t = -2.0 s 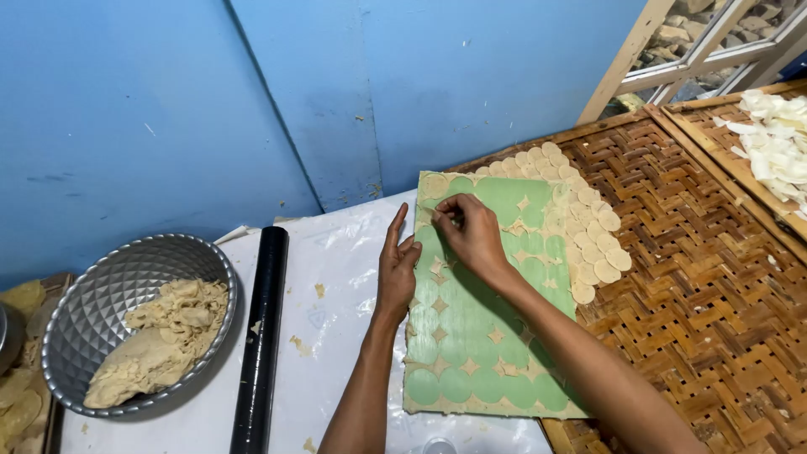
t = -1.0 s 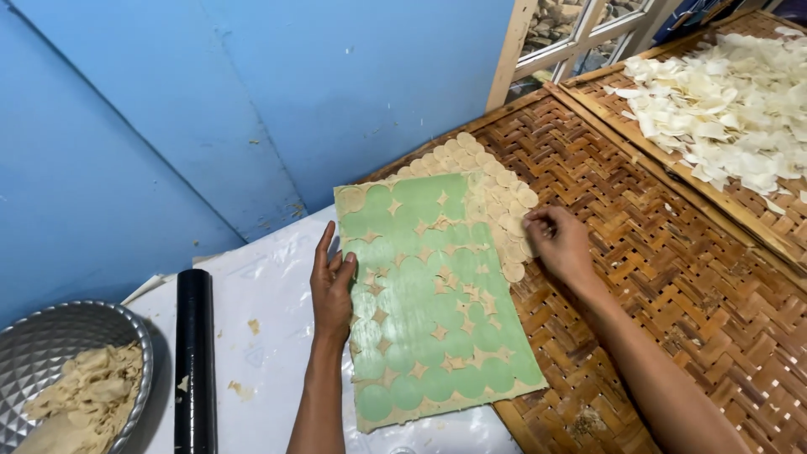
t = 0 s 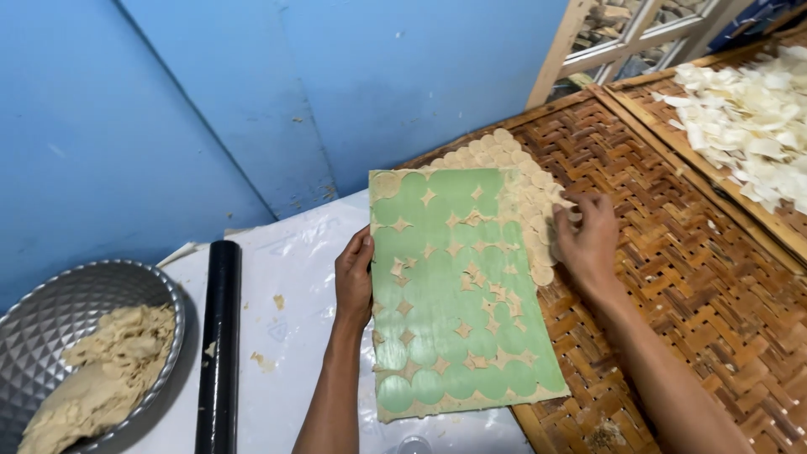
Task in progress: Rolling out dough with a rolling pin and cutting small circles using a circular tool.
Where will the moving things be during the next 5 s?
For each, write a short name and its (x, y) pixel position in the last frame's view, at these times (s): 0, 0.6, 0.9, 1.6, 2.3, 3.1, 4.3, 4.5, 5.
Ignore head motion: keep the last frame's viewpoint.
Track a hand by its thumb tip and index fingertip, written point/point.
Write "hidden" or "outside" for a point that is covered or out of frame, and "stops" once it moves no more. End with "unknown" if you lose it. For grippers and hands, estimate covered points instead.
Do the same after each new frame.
small dough circle: (385, 184) (385, 184) (385, 184) (384, 190) (400, 204) (539, 256) hidden hidden hidden
left hand: (365, 240)/(371, 223) (368, 243)/(376, 226) (368, 242)/(375, 227) (369, 242)/(377, 227) (366, 243)/(368, 222) (373, 242)/(380, 245) (381, 247)/(373, 218) (374, 250)/(364, 220) (373, 244)/(369, 220)
right hand: (556, 209)/(563, 197) (386, 219)/(395, 191) (388, 211)/(400, 191) (383, 206)/(389, 200) (401, 204)/(400, 191) (537, 255)/(536, 245) (533, 210)/(533, 205) (519, 211)/(519, 205) (510, 219)/(512, 217)

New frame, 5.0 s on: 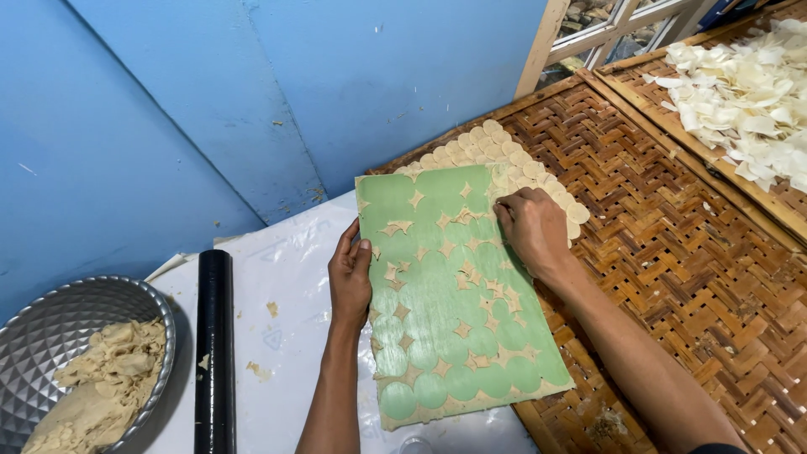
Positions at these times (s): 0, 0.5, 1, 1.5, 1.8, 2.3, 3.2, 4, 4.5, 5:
small dough circle: hidden (495, 198) (496, 197) (507, 190) (523, 190) (509, 142) (506, 116) stops
right hand: (499, 209)/(500, 207) (498, 207)/(502, 206) (498, 203)/(506, 204) (510, 199)/(516, 194) (526, 190)/(527, 185) (517, 137)/(516, 135) (516, 108)/(513, 110) (517, 170)/(518, 168) (497, 177)/(502, 176) (505, 179)/(510, 176)

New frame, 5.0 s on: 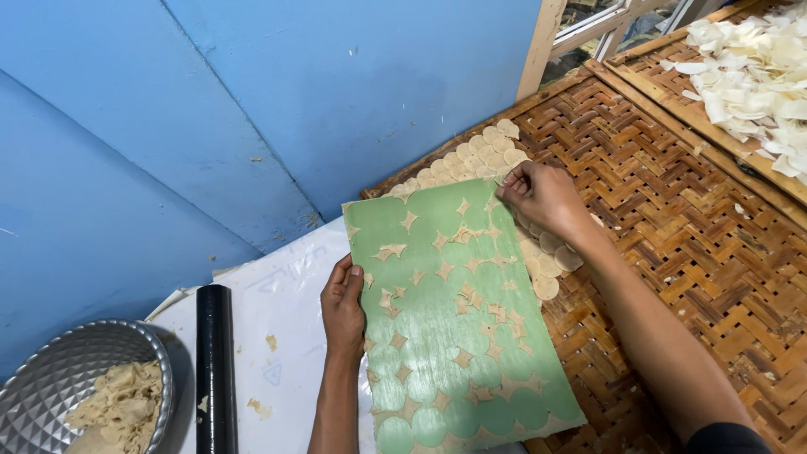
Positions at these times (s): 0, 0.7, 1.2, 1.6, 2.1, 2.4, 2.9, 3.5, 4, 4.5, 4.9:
light green plastic sheet: (449, 310) (449, 308) (450, 305) (449, 304) (384, 292) (281, 354) (319, 383) (310, 412) (296, 408) stops
small translucent round cutter: outside outside outside outside outside outside outside outside outside (447, 409) (465, 451)
small dough circle: (502, 187) (514, 152) (520, 139) (516, 139) hidden hidden hidden hidden hidden hidden hidden
left hand: (355, 269)/(359, 252) (355, 269)/(359, 251) (355, 268)/(360, 250) (354, 266)/(359, 250) (279, 283)/(282, 265) (143, 362)/(144, 333) (198, 377)/(195, 351) outside/(266, 424) outside/(291, 414) outside/(254, 429) outside
right hand: (505, 200)/(510, 195) (521, 148)/(522, 143) (527, 135)/(524, 131) (518, 132)/(528, 123) (537, 304)/(533, 283) outside outside outside outside/(375, 443) (425, 447)/(433, 387) outside/(444, 428)

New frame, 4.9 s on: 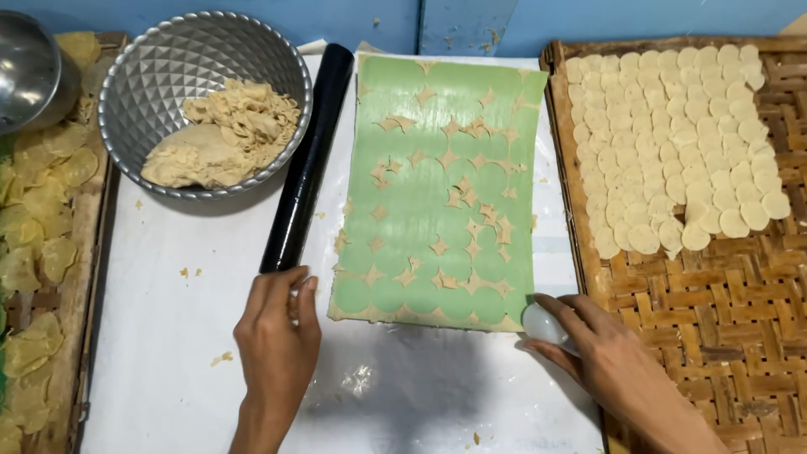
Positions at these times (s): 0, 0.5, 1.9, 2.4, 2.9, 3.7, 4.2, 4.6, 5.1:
small translucent round cutter: (545, 323) (472, 326) (482, 321) (535, 285) (503, 235) (458, 287) (459, 303) stops
left hand: (309, 287)/(303, 272) (325, 306)/(330, 312) (399, 253)/(409, 217) (361, 312)/(356, 318) (365, 314)/(363, 314) (386, 316)/(361, 305) (360, 262)/(360, 263) (341, 252)/(360, 228) (406, 248)/(407, 246)
right hand: (531, 348)/(541, 295) (457, 345)/(460, 297) (467, 343)/(478, 292) (523, 303)/(541, 262) (494, 254)/(507, 207) (447, 306)/(459, 261) (447, 322)/(461, 276) stops

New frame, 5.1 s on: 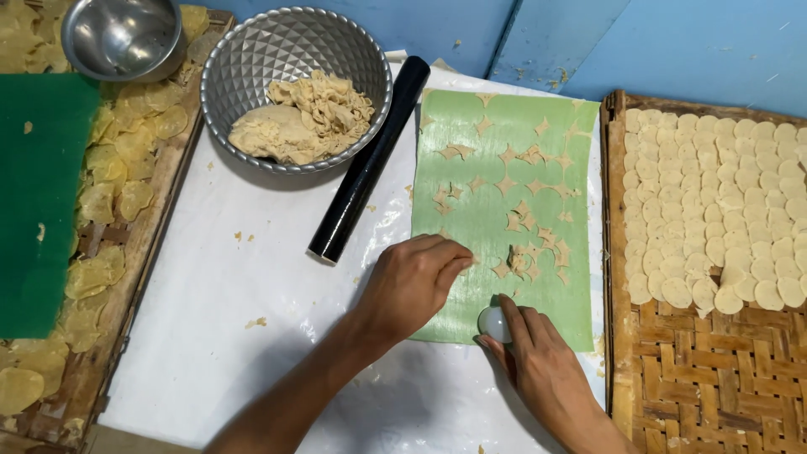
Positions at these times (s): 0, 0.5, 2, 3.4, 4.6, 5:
light green plastic sheet: (503, 214) (498, 212) (493, 210) (481, 269) (463, 284) (460, 283)
small translucent round cutter: (494, 324) (468, 323) (507, 308) (579, 310) (602, 203) (604, 190)
left hand: (463, 261)/(463, 260) (398, 323)/(398, 299) (405, 294)/(406, 289) (384, 352)/(383, 349) (351, 358)/(352, 352) (346, 358)/(349, 351)
right hand: (481, 341)/(505, 295) (455, 343)/(475, 294) (499, 318)/(513, 280) (568, 314)/(590, 282) (592, 210)/(617, 171) (589, 199)/(617, 164)

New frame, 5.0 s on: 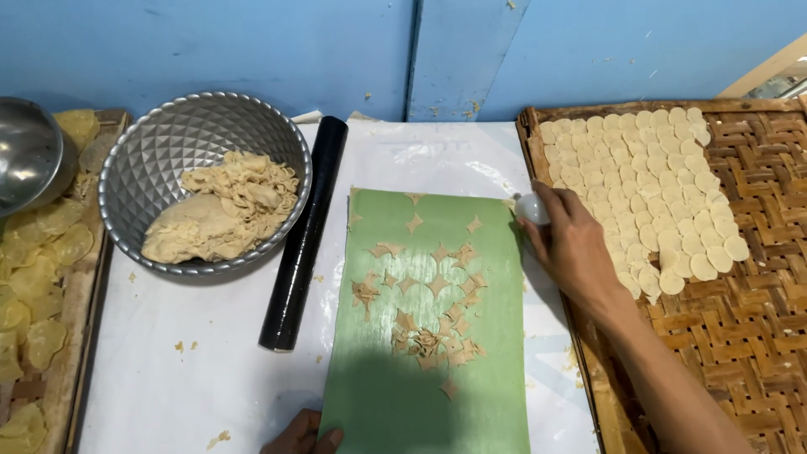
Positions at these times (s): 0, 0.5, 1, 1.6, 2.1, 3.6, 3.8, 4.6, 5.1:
light green plastic sheet: (430, 323) (432, 322) (441, 327) (451, 331) (450, 332) (456, 331) (454, 327) (452, 319) (454, 303)
small translucent round cutter: (532, 209) (509, 219) (445, 208) (422, 208) (385, 275) (397, 326) (496, 266) (502, 262) (521, 309)
left hand: (333, 437)/(335, 427) (337, 435)/(338, 429) (345, 439)/(345, 433) (352, 440)/(348, 436) (354, 438)/(351, 436) (357, 423)/(346, 428) (350, 418)/(345, 420) (344, 388)/(348, 402) (344, 378)/(349, 392)
right hand: (522, 221)/(537, 183) (497, 231)/(512, 194) (435, 220)/(439, 183) (414, 220)/(416, 182) (384, 294)/(364, 268) (394, 348)/(377, 310) (493, 286)/(491, 241) (500, 279)/(496, 233) (514, 321)/(511, 291)

